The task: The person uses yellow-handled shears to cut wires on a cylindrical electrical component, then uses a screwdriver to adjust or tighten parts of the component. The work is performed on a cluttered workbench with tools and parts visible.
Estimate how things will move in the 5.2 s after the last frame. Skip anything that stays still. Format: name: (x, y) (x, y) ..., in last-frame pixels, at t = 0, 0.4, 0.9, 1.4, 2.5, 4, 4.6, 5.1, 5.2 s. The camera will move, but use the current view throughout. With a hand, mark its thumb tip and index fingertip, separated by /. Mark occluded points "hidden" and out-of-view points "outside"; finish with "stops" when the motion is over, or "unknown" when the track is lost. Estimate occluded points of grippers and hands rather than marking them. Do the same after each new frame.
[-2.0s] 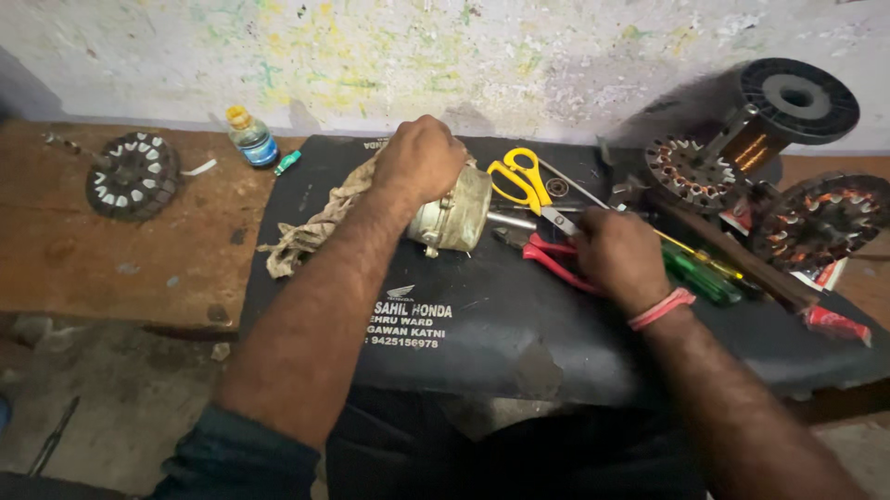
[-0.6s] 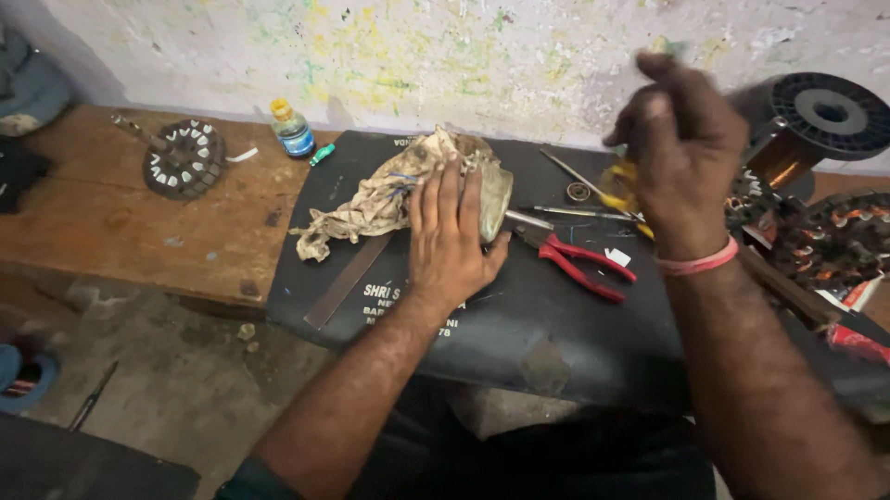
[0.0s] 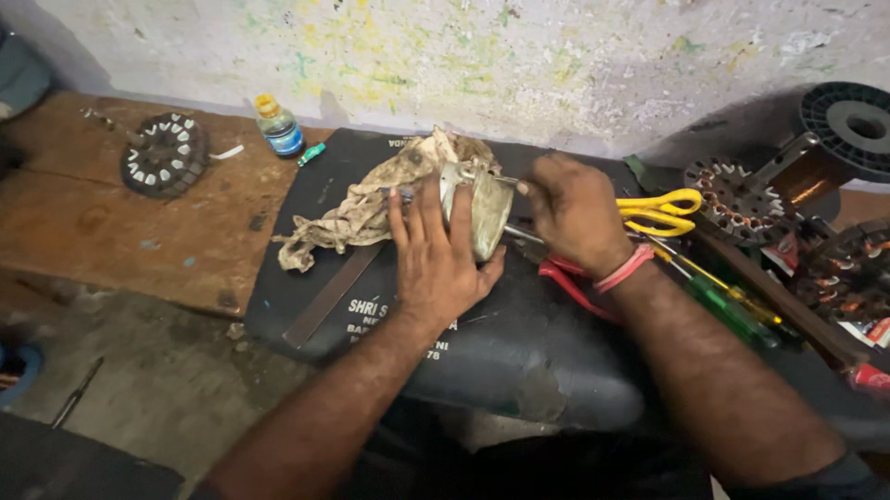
yellow-handled shears: (623, 208) (623, 219) (631, 225) (630, 232) (622, 237) (629, 233) stops
right hand: (523, 189)/(540, 188) (528, 211)/(536, 211) (537, 225)/(539, 217) (533, 225)/(536, 223) (530, 239)/(530, 228) (531, 221)/(543, 219) (531, 207)/(541, 208) (534, 212)/(547, 215) (535, 212)/(547, 214)

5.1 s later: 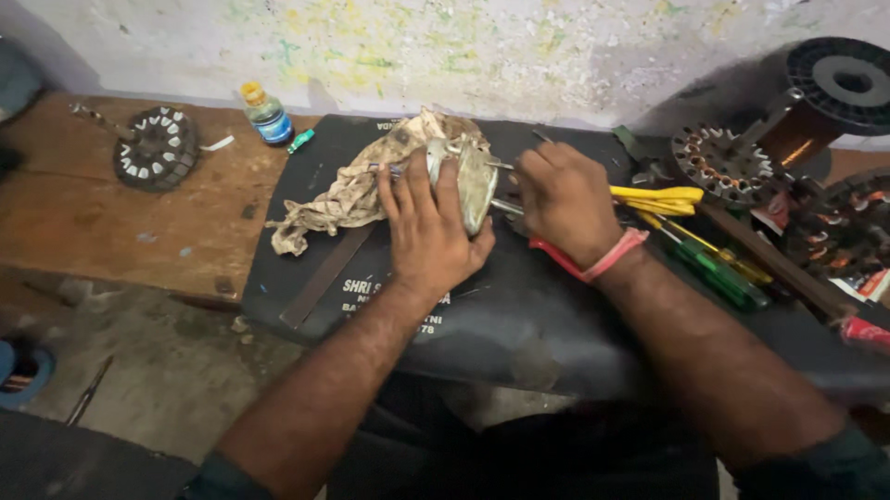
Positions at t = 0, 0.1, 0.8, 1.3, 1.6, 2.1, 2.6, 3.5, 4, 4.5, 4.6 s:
yellow-handled shears: (616, 194) (618, 195) (622, 209) (622, 207) (616, 205) (610, 193) (610, 205) (613, 213) stops
right hand: (523, 184)/(536, 186) (524, 184)/(536, 186) (524, 191)/(534, 190) (525, 189)/(535, 191) (520, 187)/(526, 186) (527, 200)/(517, 170) (520, 206)/(508, 177) (521, 212)/(510, 183) (523, 222)/(509, 195) (520, 233)/(507, 204) (523, 231)/(512, 198)

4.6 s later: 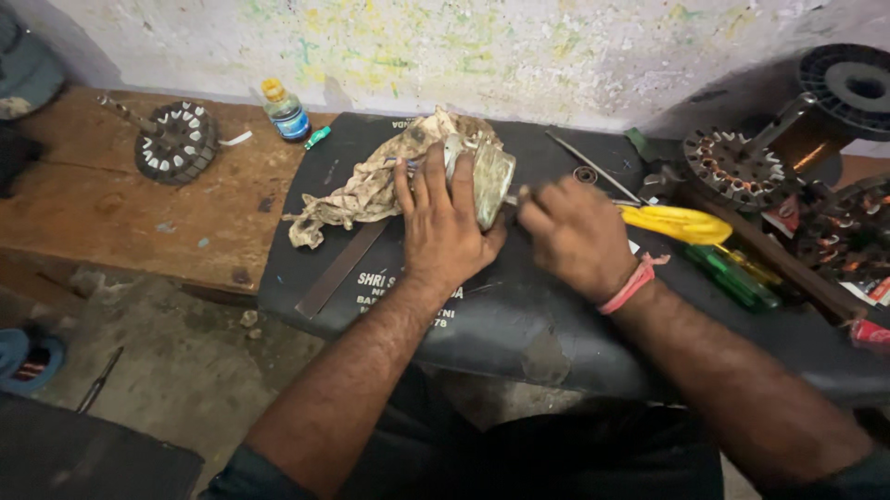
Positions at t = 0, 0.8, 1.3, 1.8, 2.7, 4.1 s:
yellow-handled shears: (629, 215) (631, 198) (626, 210) (661, 202) (659, 196) (702, 203)
left hand: (505, 213)/(465, 151) (501, 219)/(465, 152) (506, 214)/(464, 153) (545, 258)/(533, 179) (557, 202)/(546, 143) (511, 82)/(527, 60)
right hand: (537, 228)/(527, 194) (540, 200)/(529, 174) (530, 221)/(524, 187) (576, 176)/(574, 162) (573, 186)/(571, 173) (598, 155)/(608, 150)

